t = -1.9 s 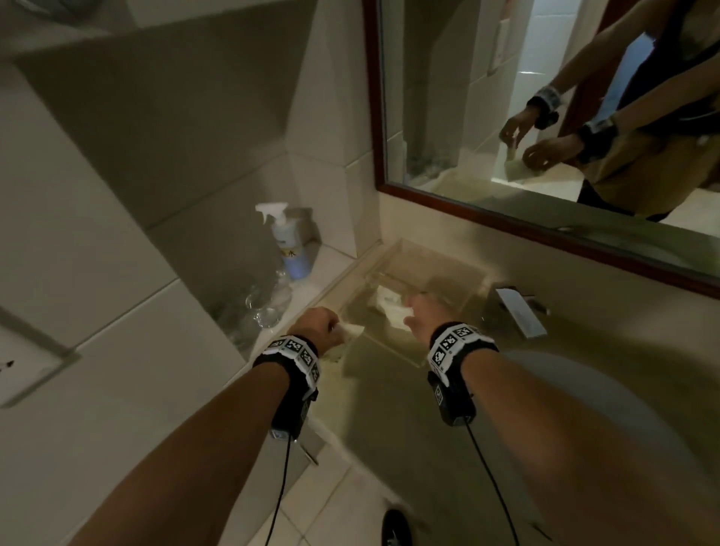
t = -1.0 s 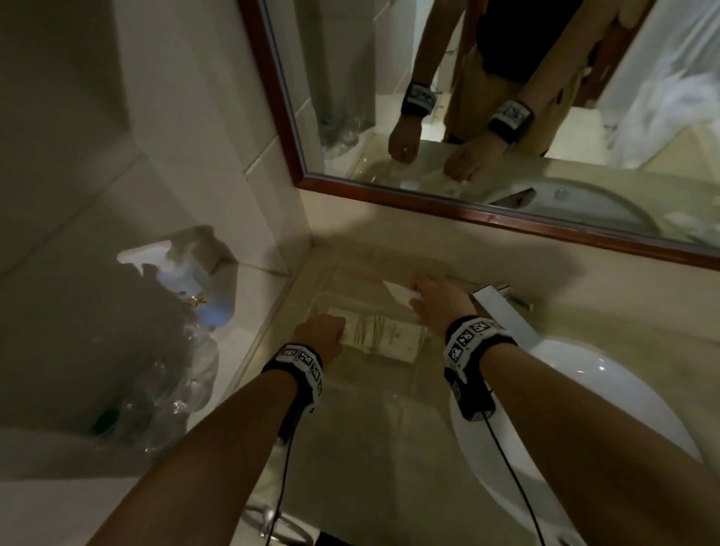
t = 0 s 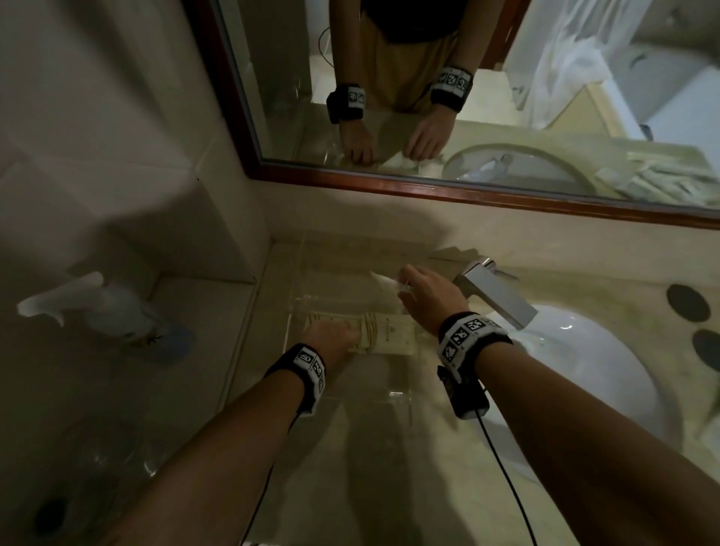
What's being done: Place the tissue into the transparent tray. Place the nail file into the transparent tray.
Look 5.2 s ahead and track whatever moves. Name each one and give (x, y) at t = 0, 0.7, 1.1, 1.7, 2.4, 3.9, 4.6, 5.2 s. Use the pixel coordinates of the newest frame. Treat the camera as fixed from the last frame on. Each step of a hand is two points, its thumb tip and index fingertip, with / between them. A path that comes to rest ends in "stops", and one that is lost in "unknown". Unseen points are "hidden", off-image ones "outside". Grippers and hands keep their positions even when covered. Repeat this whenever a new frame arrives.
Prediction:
cream tissue packet: (389, 284) (385, 288) (335, 318) (321, 336) (326, 329) (339, 336) stops
left hand: (338, 335)/(349, 329) (331, 339)/(339, 329) (304, 343)/(305, 329) (290, 360)/(290, 358) (297, 351)/(294, 348) outside outside outside
right hand: (399, 290)/(400, 282) (397, 294)/(400, 289) (360, 320)/(355, 317) (346, 354)/(337, 342) (336, 347)/(341, 323) outside outside outside

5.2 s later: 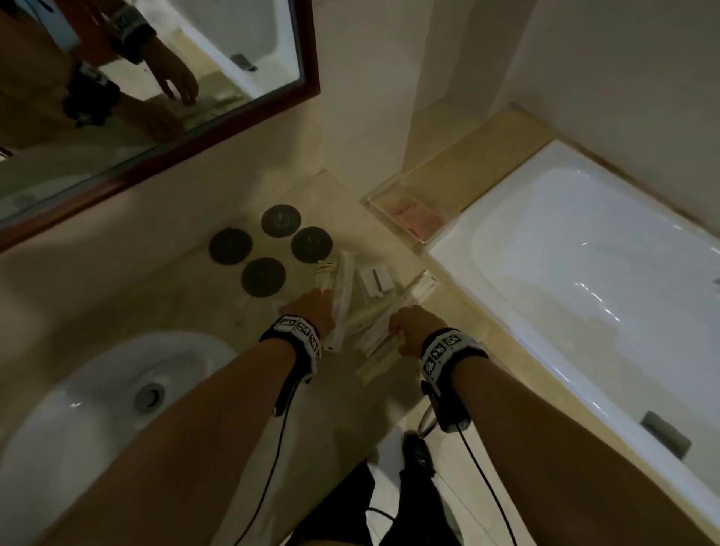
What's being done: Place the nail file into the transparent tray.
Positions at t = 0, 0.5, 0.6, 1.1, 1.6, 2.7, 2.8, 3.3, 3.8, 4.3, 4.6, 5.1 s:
long cream striped packet: (325, 277) (325, 289) (324, 289) (322, 275) (278, 290) outside outside outside outside outside outside outside
long cream packet: (380, 362) (383, 360) (385, 360) (387, 311) (344, 267) outside outside outside outside outside outside outside
left hand: (334, 316)/(327, 298) (324, 313)/(306, 287) (327, 316)/(303, 292) (317, 303)/(304, 291) (267, 327)/(251, 306) outside outside outside outside outside outside outside
right hand: (403, 346)/(393, 327) (403, 334)/(391, 328) (404, 335)/(391, 328) (408, 307)/(412, 310) (372, 270)/(375, 272) outside outside outside outside outside outside outside

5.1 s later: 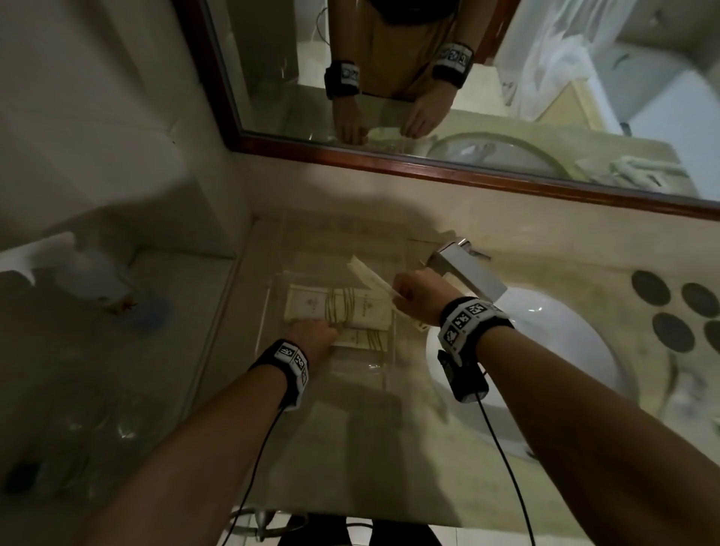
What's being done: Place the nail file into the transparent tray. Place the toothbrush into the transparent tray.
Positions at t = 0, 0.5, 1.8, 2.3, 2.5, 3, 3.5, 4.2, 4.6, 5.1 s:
long cream striped packet: (357, 339) (340, 342) hidden hidden hidden hidden hidden hidden hidden hidden
long cream packet: (378, 284) (338, 323) (317, 336) (341, 338) stops
left hand: (325, 342)/(328, 334) (306, 337)/(298, 338) (288, 333)/(279, 340) (327, 327)/(317, 331) (357, 323)/(347, 326) (532, 368)/(531, 376) outside outside outside outside
right hand: (396, 296)/(399, 301) (363, 330)/(361, 327) (350, 345)/(343, 339) (387, 329)/(382, 331) (424, 326)/(420, 326) (618, 398)/(614, 391) outside outside outside outside

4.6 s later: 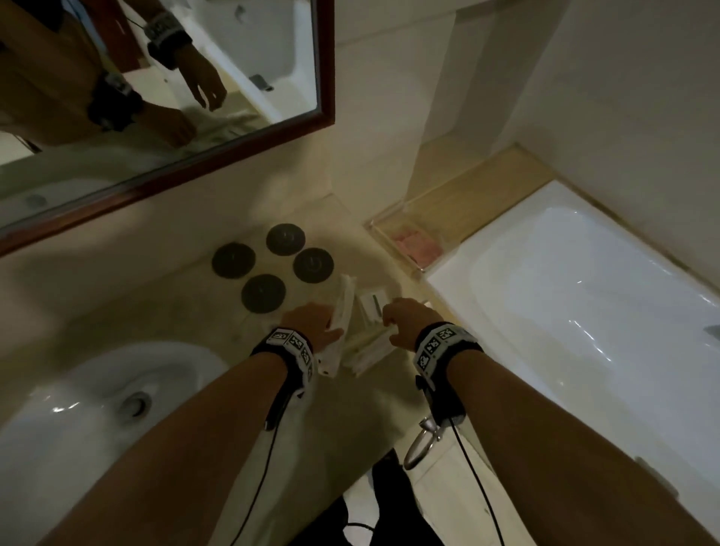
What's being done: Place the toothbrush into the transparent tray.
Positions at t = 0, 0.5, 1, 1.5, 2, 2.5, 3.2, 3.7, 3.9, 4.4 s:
white wrapped toothbrush: (340, 321) (339, 302) (312, 297) (228, 313) outside outside outside outside outside outside
cream striped sachet: (366, 340) (359, 339) (345, 353) (284, 344) (45, 478) outside outside outside outside outside
left hand: (343, 328)/(326, 325) (343, 331)/(326, 317) (313, 335)/(299, 324) (222, 364)/(208, 353) outside outside outside outside outside outside
right hand: (391, 337)/(387, 322) (369, 334)/(360, 327) (364, 336)/(360, 333) (304, 336)/(308, 330) (103, 455)/(116, 437) outside outside outside outside outside

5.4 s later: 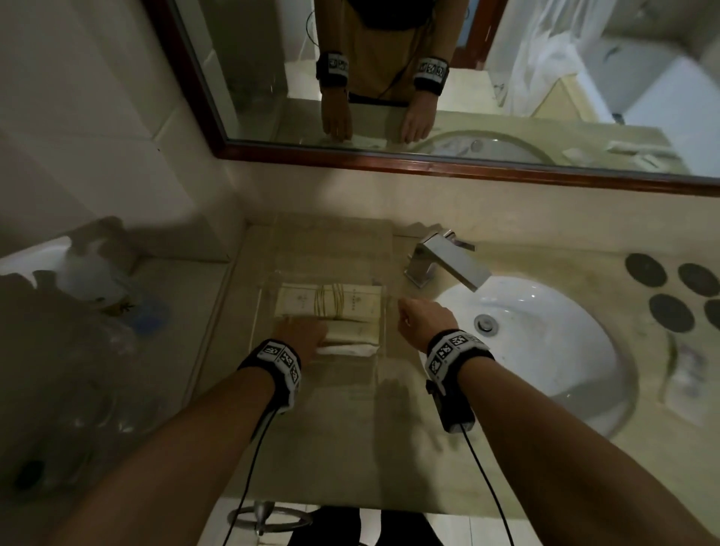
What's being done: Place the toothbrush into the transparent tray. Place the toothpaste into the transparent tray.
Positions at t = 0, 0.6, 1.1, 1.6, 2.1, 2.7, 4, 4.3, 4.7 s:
white wrapped toothbrush: (341, 350) (318, 352) stops
left hand: (317, 345)/(316, 344) (326, 344)/(319, 346) (360, 328)/(358, 330) (516, 374)/(513, 388) outside outside outside outside outside
right hand: (405, 316)/(407, 319) (399, 312)/(399, 316) (435, 324)/(436, 320) (624, 404)/(620, 394) outside outside outside outside outside

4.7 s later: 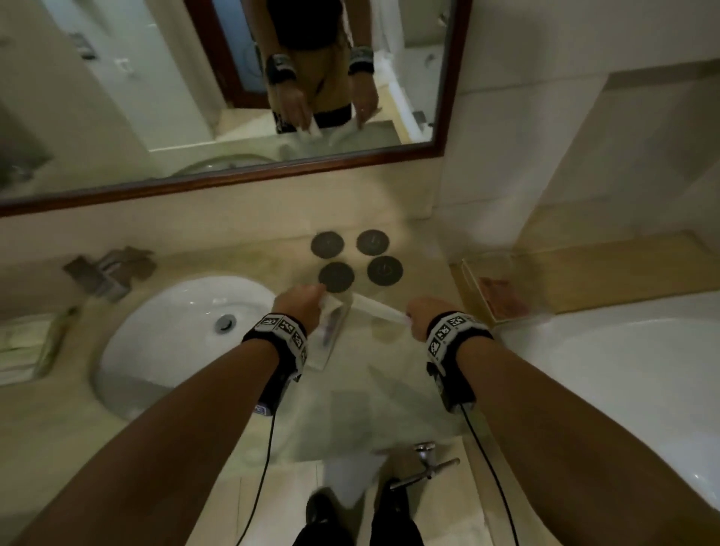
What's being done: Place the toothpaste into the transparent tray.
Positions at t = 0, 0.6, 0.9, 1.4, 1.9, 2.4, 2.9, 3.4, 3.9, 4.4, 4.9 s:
white wrapped toothbrush: (380, 310) (198, 346) (77, 409) outside outside outside outside outside outside stops
small white toothpaste packet: (330, 305) (115, 394) outside outside outside outside outside outside outside outside outside
left hand: (317, 303)/(321, 294) (91, 399)/(90, 393) outside outside outside outside outside outside outside outside outside
right hand: (410, 327)/(413, 324) (218, 376)/(240, 358) (102, 437)/(130, 412) outside/(7, 409) outside outside outside outside outside/(16, 335) stops

